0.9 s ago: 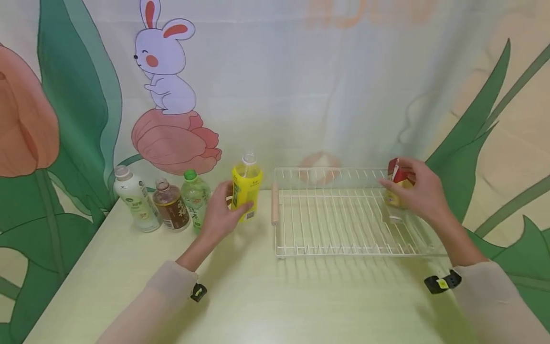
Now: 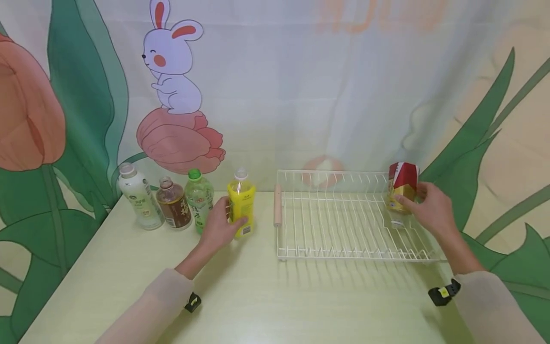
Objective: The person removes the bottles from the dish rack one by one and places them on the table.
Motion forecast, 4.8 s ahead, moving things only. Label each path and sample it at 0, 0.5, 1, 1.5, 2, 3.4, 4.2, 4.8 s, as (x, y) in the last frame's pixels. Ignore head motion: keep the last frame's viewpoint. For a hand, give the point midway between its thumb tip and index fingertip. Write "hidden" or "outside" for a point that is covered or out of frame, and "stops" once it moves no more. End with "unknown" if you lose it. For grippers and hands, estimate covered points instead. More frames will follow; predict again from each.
yellow bottle: (242, 204) (238, 206) (239, 206) (237, 205) (237, 206) (228, 210) stops
red and gold labeled bottle: (401, 191) (395, 190) (394, 191) (393, 191) (393, 189) (319, 189) (303, 207) (300, 206)
left hand: (243, 205) (242, 206) (242, 206) (240, 207) (240, 207) (291, 198) (292, 204) (292, 206)
right hand: (396, 189) (387, 192) (386, 191) (383, 193) (382, 195) (326, 194) (305, 206) (303, 206)

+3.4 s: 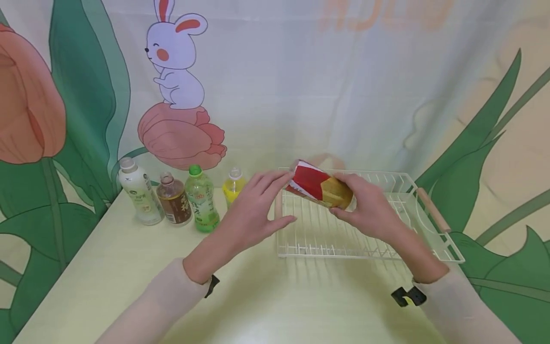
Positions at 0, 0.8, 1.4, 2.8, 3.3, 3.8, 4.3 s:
red and gold labeled bottle: (321, 186) (305, 204) (302, 204) (208, 168) (145, 180) (128, 204) (128, 218)
left hand: (293, 196) (294, 201) (293, 203) (215, 171) (155, 182) (138, 205) (139, 216)
right hand: (327, 192) (307, 204) (304, 204) (339, 174) (348, 175) (351, 178) (349, 179)

